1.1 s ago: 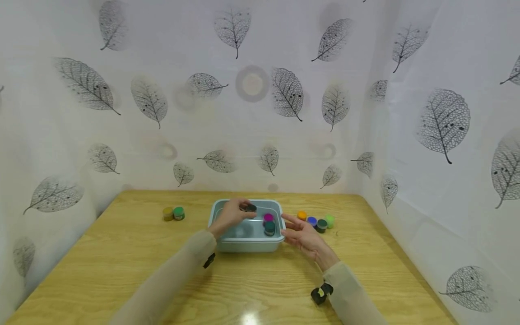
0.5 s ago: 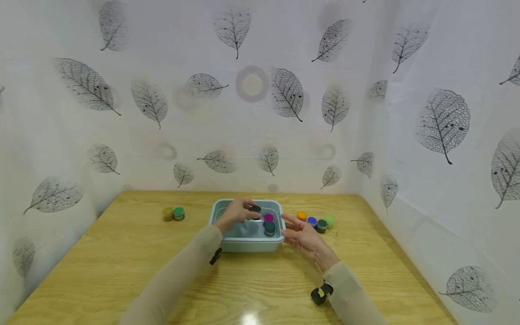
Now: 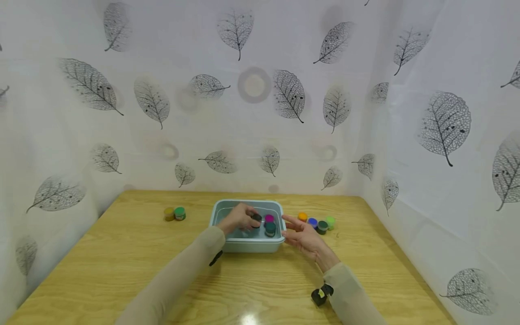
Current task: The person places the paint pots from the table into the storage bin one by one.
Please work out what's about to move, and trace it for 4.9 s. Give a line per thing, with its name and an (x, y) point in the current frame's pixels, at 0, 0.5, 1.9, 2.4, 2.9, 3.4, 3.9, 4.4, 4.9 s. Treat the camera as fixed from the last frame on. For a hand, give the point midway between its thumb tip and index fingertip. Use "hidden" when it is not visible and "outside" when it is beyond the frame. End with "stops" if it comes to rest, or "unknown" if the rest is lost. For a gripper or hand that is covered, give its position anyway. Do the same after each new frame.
left hand: (260, 221) (259, 226) (255, 221) (255, 210) (250, 202) (234, 199) (219, 197) (203, 200) (182, 204)

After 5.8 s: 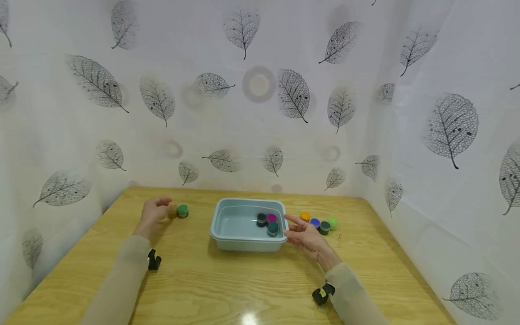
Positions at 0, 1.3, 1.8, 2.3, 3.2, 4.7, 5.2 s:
ochre yellow paint pot: (172, 210) (172, 210) (172, 210) (170, 208) hidden (227, 201) (240, 207)
left hand: (172, 204) (171, 209) (172, 209) (172, 202) (190, 197) (231, 199) (243, 206)

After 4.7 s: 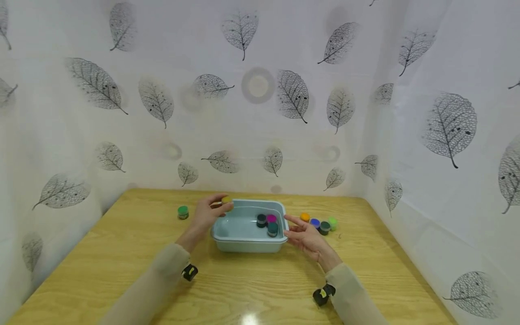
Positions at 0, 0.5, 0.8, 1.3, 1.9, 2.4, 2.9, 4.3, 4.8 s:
ochre yellow paint pot: (227, 202) (240, 208) (247, 213) (255, 215) (259, 224) (261, 227) stops
left hand: (231, 200) (243, 207) (252, 213) (259, 216) (263, 226) (264, 229) (264, 229) (260, 230) (260, 226)

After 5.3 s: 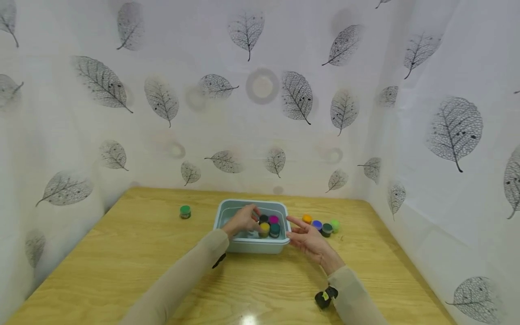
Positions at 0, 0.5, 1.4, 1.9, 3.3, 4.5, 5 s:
left hand: (261, 224) (260, 210) (234, 199) (220, 196) (185, 203) (190, 211) (195, 208)

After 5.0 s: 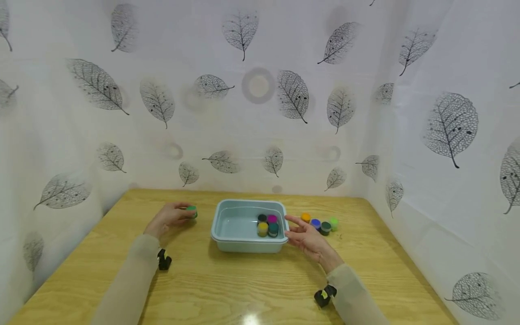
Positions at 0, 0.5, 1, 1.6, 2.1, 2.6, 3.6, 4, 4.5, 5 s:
green paint pot: (191, 211) (201, 205) (208, 203) (214, 200) (223, 202) (232, 204) (244, 212) (248, 214) (248, 219) (247, 221)
left hand: (193, 209) (203, 203) (211, 201) (217, 198) (226, 200) (234, 204) (248, 211) (250, 214) (249, 220) (249, 222)

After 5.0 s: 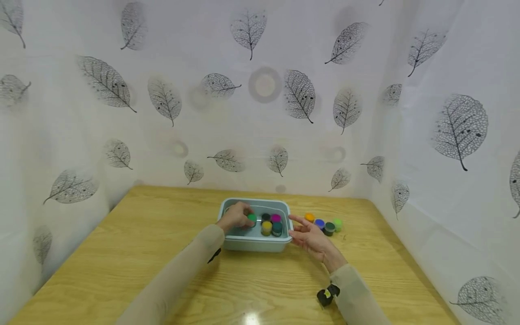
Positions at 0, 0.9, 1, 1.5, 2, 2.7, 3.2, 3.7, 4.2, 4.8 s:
left hand: (253, 221) (252, 219) (252, 219) (255, 210) (251, 203) (233, 206) (225, 216) (221, 219) stops
right hand: (289, 224) (289, 224) (289, 224) (289, 224) (290, 224) (297, 224) (314, 221) (329, 223) (332, 227) (330, 229)

